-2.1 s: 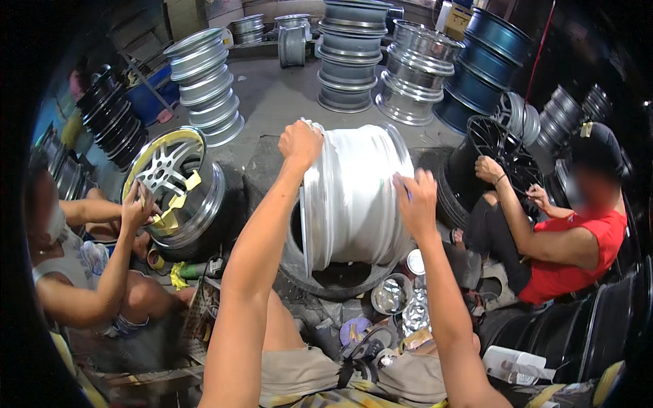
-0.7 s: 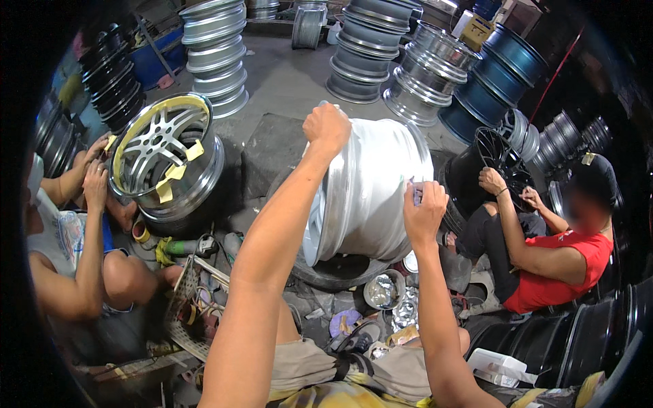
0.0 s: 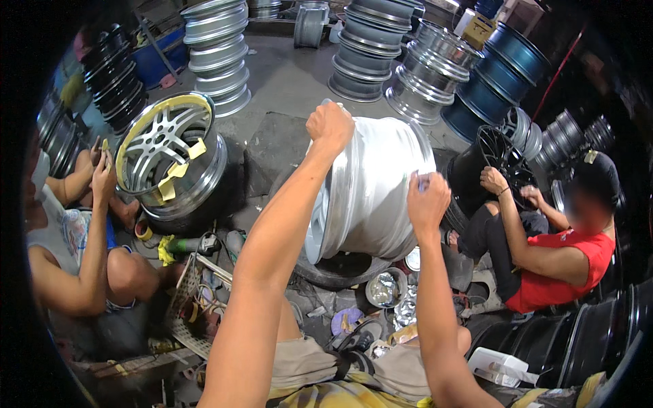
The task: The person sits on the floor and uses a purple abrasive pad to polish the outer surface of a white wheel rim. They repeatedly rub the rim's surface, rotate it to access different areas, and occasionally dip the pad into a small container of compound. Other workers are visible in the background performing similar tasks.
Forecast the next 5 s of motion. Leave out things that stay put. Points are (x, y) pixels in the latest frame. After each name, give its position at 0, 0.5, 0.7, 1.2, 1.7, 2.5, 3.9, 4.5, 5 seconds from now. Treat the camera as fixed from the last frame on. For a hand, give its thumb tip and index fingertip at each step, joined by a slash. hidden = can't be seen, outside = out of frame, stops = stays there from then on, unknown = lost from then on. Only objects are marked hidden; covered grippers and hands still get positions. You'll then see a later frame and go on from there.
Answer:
purple abrasive pad: (421, 184) (419, 163) (421, 177) (420, 157) (413, 187) (420, 250) (409, 268) (424, 250) (413, 199)
left hand: (345, 113)/(333, 115) (348, 112)/(335, 115) (348, 111)/(335, 113) (348, 111)/(336, 112) (339, 113)/(326, 115) (338, 110)/(322, 113) (336, 109)/(321, 111) (334, 108)/(317, 111) (340, 111)/(327, 113)
right hand: (414, 175)/(420, 184) (414, 161)/(422, 165) (417, 171)/(424, 175) (417, 155)/(423, 158) (412, 181)/(416, 184) (414, 245)/(419, 244) (410, 260)/(412, 256) (423, 251)/(427, 248) (411, 193)/(415, 194)

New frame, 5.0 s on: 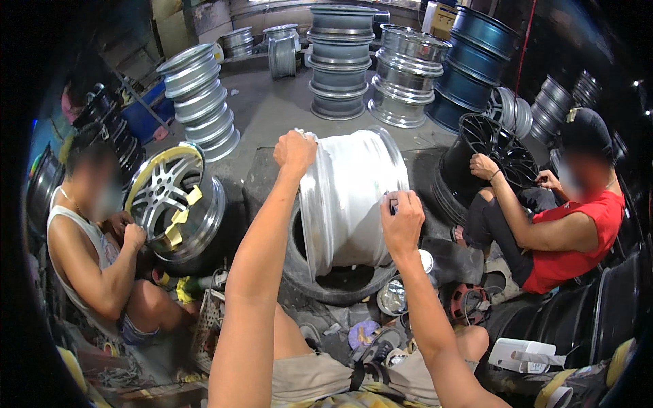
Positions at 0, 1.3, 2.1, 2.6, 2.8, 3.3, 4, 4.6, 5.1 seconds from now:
purple abrasive pad: (391, 204) (399, 194) (391, 167) (391, 203) (395, 169) (395, 194) (412, 248) (396, 203) (390, 184)
right hand: (387, 199)/(392, 199) (392, 184)/(398, 183) (390, 165)/(396, 164) (393, 183)/(398, 184) (392, 166)/(397, 166) (390, 180)/(397, 178) (404, 245)/(408, 241) (391, 217)/(396, 197) (385, 194)/(389, 178)

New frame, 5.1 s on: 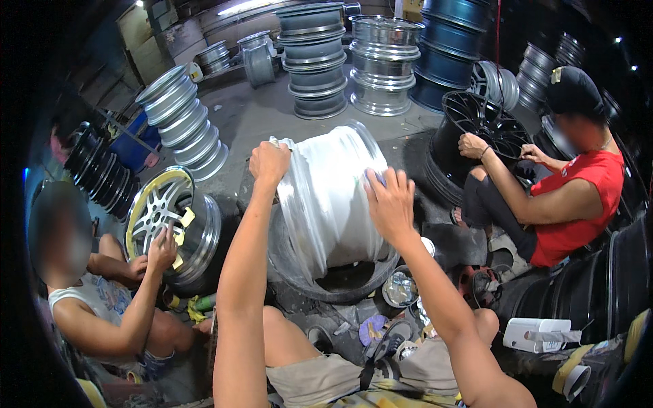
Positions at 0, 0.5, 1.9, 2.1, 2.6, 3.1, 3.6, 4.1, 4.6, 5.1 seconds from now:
purple abrasive pad: (373, 178) (375, 165) (373, 152) (382, 192) (372, 172) (394, 212) (401, 261) (418, 258) (405, 213) (391, 189)
beige cloth rag: (282, 144) (286, 142) (286, 141) (285, 142) (287, 142) (286, 142) (272, 148) (340, 190) (324, 227) (323, 207)
left hand: (283, 144)/(272, 152) (286, 144)/(276, 151) (286, 143)/(278, 150) (284, 143)/(277, 150) (286, 145)/(278, 150) (284, 144)/(278, 151) (325, 105)/(308, 102) (373, 205)/(381, 191) (358, 233)/(361, 215) (352, 193)/(363, 176)
right hand: (369, 189)/(371, 173) (372, 175)/(371, 161) (368, 160)/(366, 147) (380, 201)/(375, 181) (373, 184)/(366, 169) (386, 223)/(386, 205) (396, 270)/(394, 255) (415, 262)/(413, 249) (401, 214)/(405, 208) (385, 184)/(387, 180)

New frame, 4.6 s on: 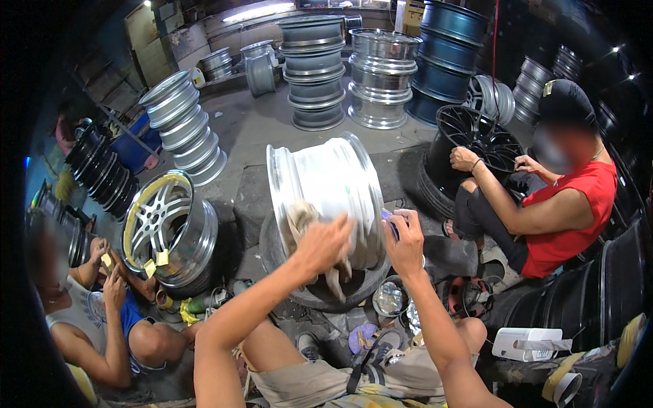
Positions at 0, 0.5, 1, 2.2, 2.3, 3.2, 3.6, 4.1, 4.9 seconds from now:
purple abrasive pad: (390, 222) (376, 199) (359, 191) (348, 180) (346, 177) (351, 190) (349, 175) (348, 187) (354, 199)
beige cloth rag: (311, 235) (310, 216) (293, 186) (303, 182) (302, 181) (305, 182) (303, 179) (299, 184) (298, 184)
left hand: (344, 242)/(347, 224) (338, 202)/(349, 187) (267, 157)/(257, 157) (275, 158)/(272, 161) (276, 158)/(273, 161) (275, 158)/(272, 162) (277, 156)/(272, 160) (274, 157)/(268, 163) (272, 159)/(267, 165)
right hand: (386, 224)/(390, 218) (371, 195)/(372, 191) (355, 184)/(357, 184) (348, 197)/(348, 180) (346, 191)/(348, 174) (350, 204)/(349, 185) (347, 186)/(347, 170) (348, 199)/(347, 183) (349, 209)/(349, 192)

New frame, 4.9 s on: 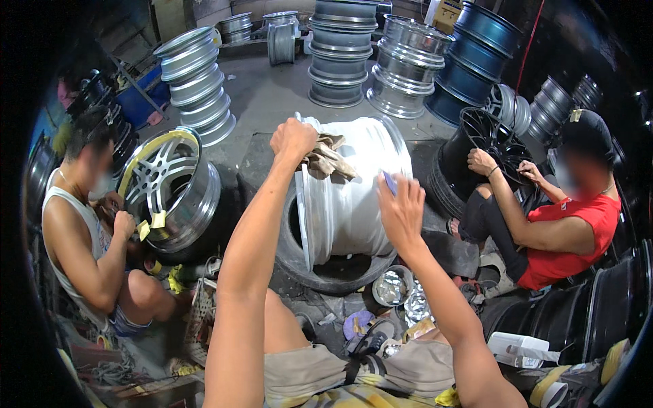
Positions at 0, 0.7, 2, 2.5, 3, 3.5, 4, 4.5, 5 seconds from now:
purple abrasive pad: (389, 183) (381, 175) (393, 200) (392, 231) (403, 285) (404, 285) (390, 276) (392, 265) (400, 265)
beige cloth rag: (328, 157) (324, 156) (328, 160) (324, 155) (337, 213) (360, 264) (361, 303) (366, 290) (367, 297)
left hand: (306, 125)/(296, 131) (303, 122)/(292, 130) (304, 125)/(293, 131) (307, 123)/(293, 130) (349, 164)/(368, 145) (373, 233)/(378, 223) (377, 278)/(373, 273) (384, 258)/(379, 258) (390, 269)/(386, 255)
right hand: (382, 192)/(385, 175) (384, 191)/(381, 172) (385, 205)/(386, 193) (389, 244)/(388, 228) (399, 288)/(404, 283) (400, 285)/(404, 283) (386, 282)/(388, 280) (399, 271)/(399, 272) (404, 267)/(407, 267)

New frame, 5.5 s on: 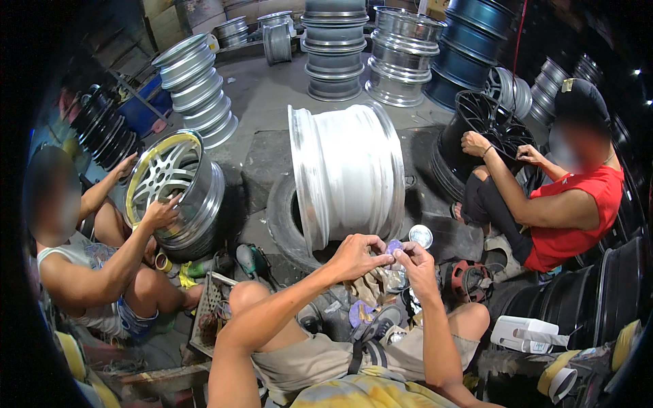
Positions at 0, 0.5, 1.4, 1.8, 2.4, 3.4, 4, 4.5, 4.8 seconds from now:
purple abrasive pad: (393, 249) (395, 241) (400, 243) (397, 252) (380, 240) (359, 289) (390, 243) (401, 246) (396, 254)
beige cloth rag: (373, 285) (377, 270) (356, 283) (368, 285) (365, 271) (308, 283) (333, 294) stops
left hand: (390, 258)/(382, 250) (384, 238)/(380, 240) (389, 256)/(387, 237) (387, 252)/(383, 246) (377, 236)/(374, 244) (343, 289)/(342, 291) (385, 245)/(382, 248) (389, 239)/(388, 241) (389, 242)/(383, 247)
right hand: (396, 251)/(396, 247) (402, 248)/(401, 244) (403, 243)/(405, 244) (394, 248)/(393, 248) (388, 244)/(388, 241) (365, 295)/(366, 291) (389, 257)/(391, 246) (403, 244)/(401, 246) (396, 252)/(397, 253)

